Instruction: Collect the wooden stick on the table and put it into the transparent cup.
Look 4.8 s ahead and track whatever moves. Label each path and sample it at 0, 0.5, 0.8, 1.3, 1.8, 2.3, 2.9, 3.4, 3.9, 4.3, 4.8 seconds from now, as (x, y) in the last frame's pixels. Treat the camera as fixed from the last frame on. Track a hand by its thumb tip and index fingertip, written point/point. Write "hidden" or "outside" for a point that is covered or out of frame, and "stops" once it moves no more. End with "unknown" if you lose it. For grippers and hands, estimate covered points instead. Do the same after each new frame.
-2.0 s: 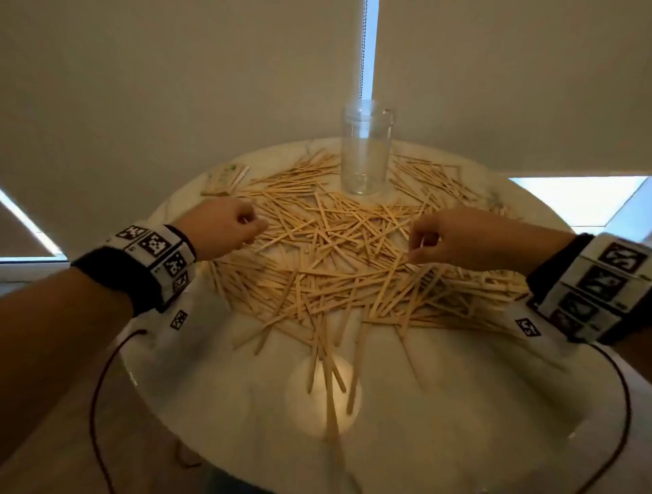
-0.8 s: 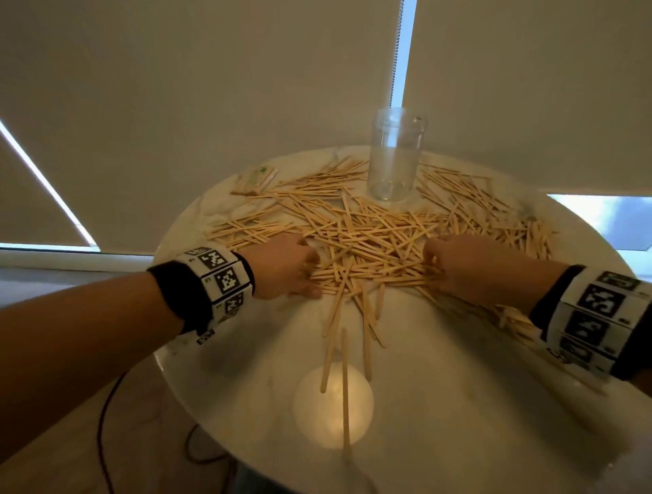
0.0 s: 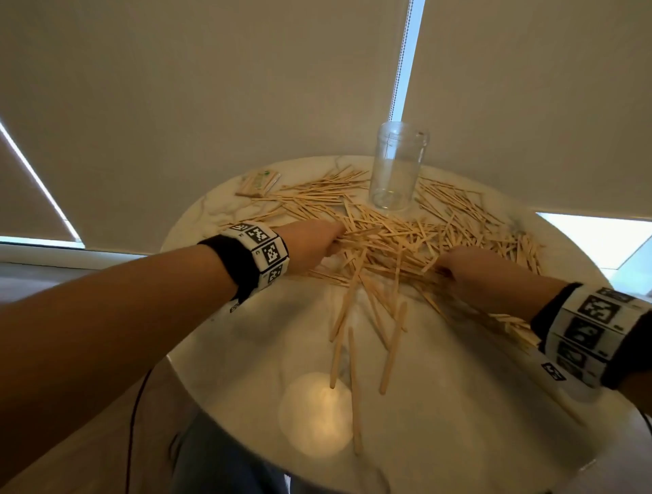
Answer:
small bundle of wooden sticks: (382, 255) (416, 168) (383, 176) (374, 184) (351, 173) (364, 167) (398, 202) (396, 227) (399, 210) (384, 209) (387, 199)
left hand: (333, 245)/(331, 246) (394, 157)/(378, 185) (405, 159)/(395, 172) (386, 175)/(390, 185) (356, 148)/(368, 170) (379, 143)/(379, 160) (422, 213)/(397, 234) (420, 255)/(410, 234) (367, 152)/(366, 188) (387, 169)/(389, 190) (375, 155)/(374, 191)
right hand: (440, 276)/(440, 280) (421, 193)/(420, 205) (386, 192)/(377, 202) (384, 147)/(414, 127) (416, 159)/(414, 165) (354, 245)/(359, 255) (407, 142)/(392, 167) (389, 194)/(403, 222) (442, 174)/(457, 215) (407, 176)/(417, 223) (385, 175)/(402, 191)

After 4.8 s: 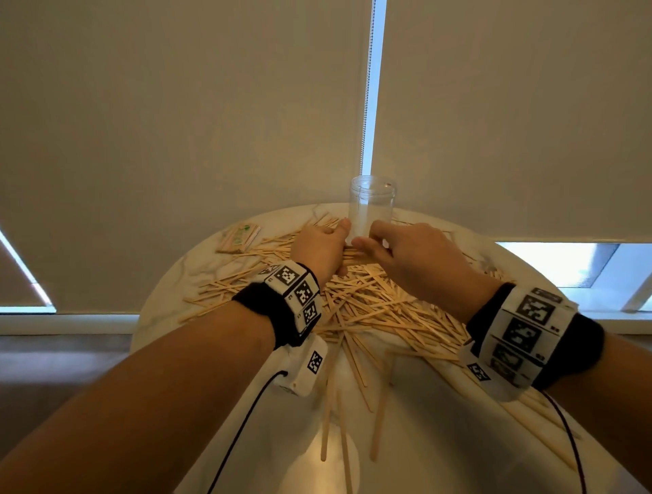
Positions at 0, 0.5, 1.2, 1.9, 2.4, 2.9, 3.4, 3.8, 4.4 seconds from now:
small bundle of wooden sticks: (362, 255) (401, 163) (369, 228) stops
bundle of wooden sticks: hidden hidden hidden hidden hidden hidden (368, 340) (380, 315) (332, 275)
left hand: (346, 215)/(349, 247) (366, 198)/(341, 190) (382, 216)/(340, 189) (369, 425)/(332, 404) (376, 372)/(319, 373) (354, 356)/(325, 353) (341, 337)/(331, 336) (366, 297)/(340, 334) (343, 260)/(350, 279)
right hand: (356, 237)/(374, 248) (392, 155)/(410, 167) (370, 169)/(375, 173) (488, 345)/(550, 357) (440, 392)/(462, 392) (408, 366)/(427, 378) (422, 357)/(433, 371) (408, 334)/(414, 344) (346, 297)/(355, 306)

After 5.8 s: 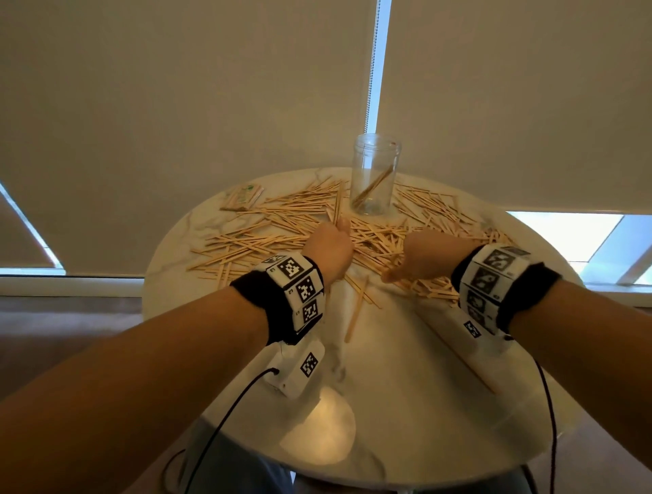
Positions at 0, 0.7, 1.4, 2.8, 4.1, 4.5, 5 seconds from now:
bundle of wooden sticks: (335, 239) (330, 248) (320, 191) (324, 188) (258, 148) (332, 195) (309, 195)
left hand: (345, 215)/(347, 237) (340, 225)/(339, 242) (366, 161)/(326, 185) (343, 162)/(343, 185) (246, 105)/(262, 131) (359, 163)/(359, 194) (320, 160)/(328, 186)
right hand: (377, 275)/(414, 275) (400, 268)/(401, 274) (374, 219)/(372, 227) (359, 195)/(361, 179) (365, 260)/(364, 273) (341, 204)/(342, 218) (363, 193)/(366, 193)

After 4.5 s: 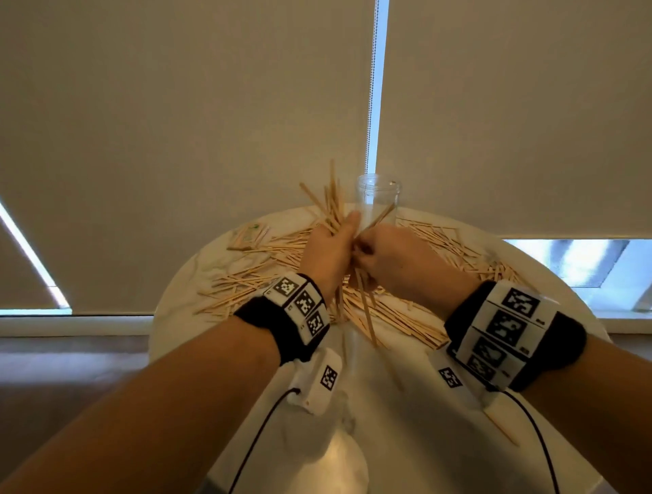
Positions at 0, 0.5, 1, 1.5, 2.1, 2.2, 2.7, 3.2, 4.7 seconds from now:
bundle of wooden sticks: (337, 239) (314, 239) (368, 245) (314, 212) (317, 225) (316, 233) (368, 261) (375, 267) (421, 161)
left hand: (362, 209)/(363, 237) (324, 206)/(333, 229) (401, 225)/(395, 249) (318, 171)/(324, 198) (323, 190)/(327, 214) (330, 201)/(330, 225) (394, 274)/(372, 240) (393, 291)/(364, 191) (360, 203)/(350, 213)
right hand: (346, 248)/(347, 261) (366, 236)/(369, 236) (369, 157)/(373, 141) (333, 306)/(343, 321) (325, 290)/(340, 301) (339, 265)/(354, 279) (368, 223)/(369, 246) (358, 249)/(372, 269) (422, 140)/(437, 156)

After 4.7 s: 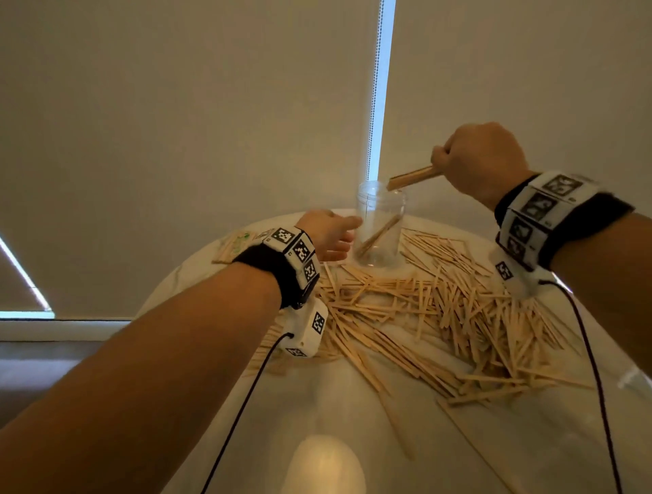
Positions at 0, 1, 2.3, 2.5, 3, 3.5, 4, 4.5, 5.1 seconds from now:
bundle of wooden sticks: (433, 171) (378, 223) (387, 243) stops
bundle of wooden sticks: hidden hidden hidden (375, 353) (379, 348) (378, 340) (394, 266) (338, 248) (318, 229)
left hand: (361, 218)/(350, 228) (400, 228)/(362, 208) (349, 388)/(331, 328) (341, 376)/(333, 340) (338, 369)/(346, 349) (318, 344)/(339, 327) (390, 258)/(363, 281) (347, 222)/(356, 239) (312, 203)/(326, 217)
right hand: (436, 146)/(451, 165) (371, 185)/(376, 189) (400, 387)/(444, 377) (407, 389)/(436, 375) (420, 366)/(442, 366) (421, 368)/(430, 372) (423, 292)/(429, 306) (346, 288)/(353, 284) (338, 301)/(351, 310)

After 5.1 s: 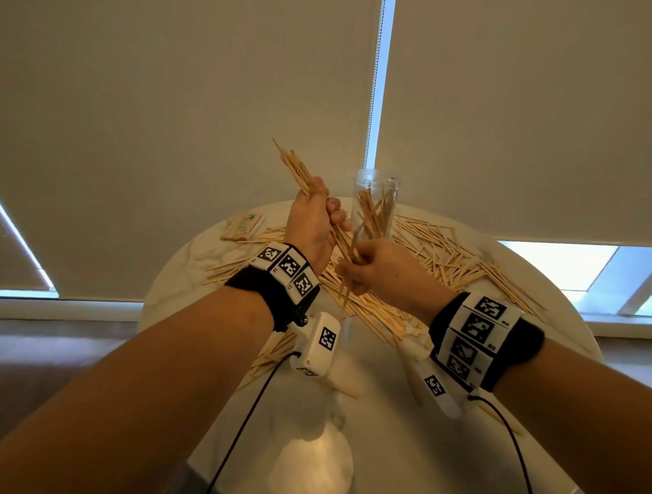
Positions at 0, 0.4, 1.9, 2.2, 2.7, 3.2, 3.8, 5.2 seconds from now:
bundle of wooden sticks: (321, 204) (276, 192) (370, 244) (373, 249) (375, 240) (374, 239) (413, 166) (372, 210)
left hand: (316, 181)/(328, 193) (253, 160)/(270, 170) (387, 254)/(371, 266) (387, 272)/(372, 183) (326, 180)/(325, 209) (375, 206)/(372, 235) (342, 184)/(348, 198) (358, 244)/(341, 248)
right hand: (337, 264)/(347, 273) (355, 259)/(361, 267) (366, 205)/(366, 230) (372, 241)/(379, 248) (421, 215)/(440, 247) (386, 206)/(395, 242) (408, 146)/(425, 173) (379, 170)/(385, 180)

